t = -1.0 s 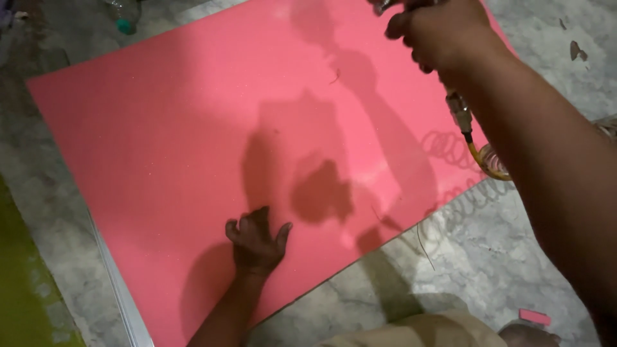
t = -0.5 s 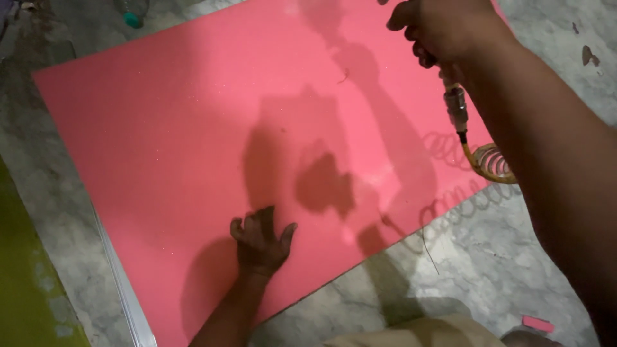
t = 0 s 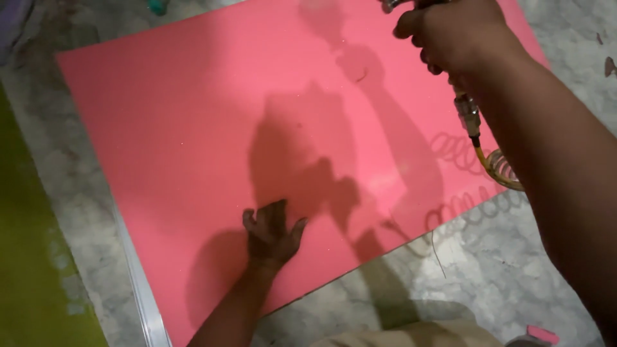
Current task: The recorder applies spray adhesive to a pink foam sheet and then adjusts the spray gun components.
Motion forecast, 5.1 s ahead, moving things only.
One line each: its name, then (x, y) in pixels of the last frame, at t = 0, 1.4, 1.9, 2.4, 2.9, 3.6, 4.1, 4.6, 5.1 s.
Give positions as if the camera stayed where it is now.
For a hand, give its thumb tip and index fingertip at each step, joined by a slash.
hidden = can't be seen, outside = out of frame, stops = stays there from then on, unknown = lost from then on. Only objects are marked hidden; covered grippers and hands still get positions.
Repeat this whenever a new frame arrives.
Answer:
spray gun with white cup and coiled hose: (424, 4) (267, 43) (217, 54) (217, 73) (217, 113) (249, 165) (262, 203) (253, 184) (270, 173)
left hand: (303, 222)/(282, 199) (306, 220)/(288, 199) (306, 219)/(289, 198) (301, 217)/(284, 197) (301, 215)/(283, 196) (295, 210)/(279, 187) (292, 206)/(277, 186) (288, 194)/(277, 178) (291, 180)/(274, 168)
right hand: (401, 34)/(413, 30) (260, 84)/(252, 65) (215, 97)/(228, 88) (215, 121)/(224, 113) (217, 157)/(218, 147) (254, 210)/(266, 206) (270, 243)/(281, 235) (259, 225)/(256, 218) (274, 215)/(281, 209)

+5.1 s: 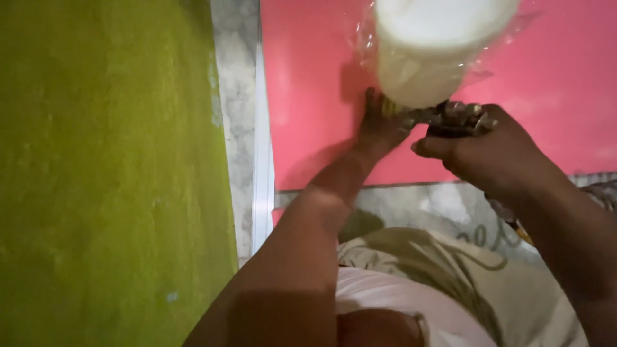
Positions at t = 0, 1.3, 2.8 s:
spray gun with white cup and coiled hose: (434, 99) (423, 199) (517, 233)
left hand: (427, 115)/(410, 94) (336, 248)/(331, 253) (348, 245)/(313, 258)
right hand: (418, 151)/(425, 145) (417, 233)/(418, 226) (500, 260)/(505, 258)

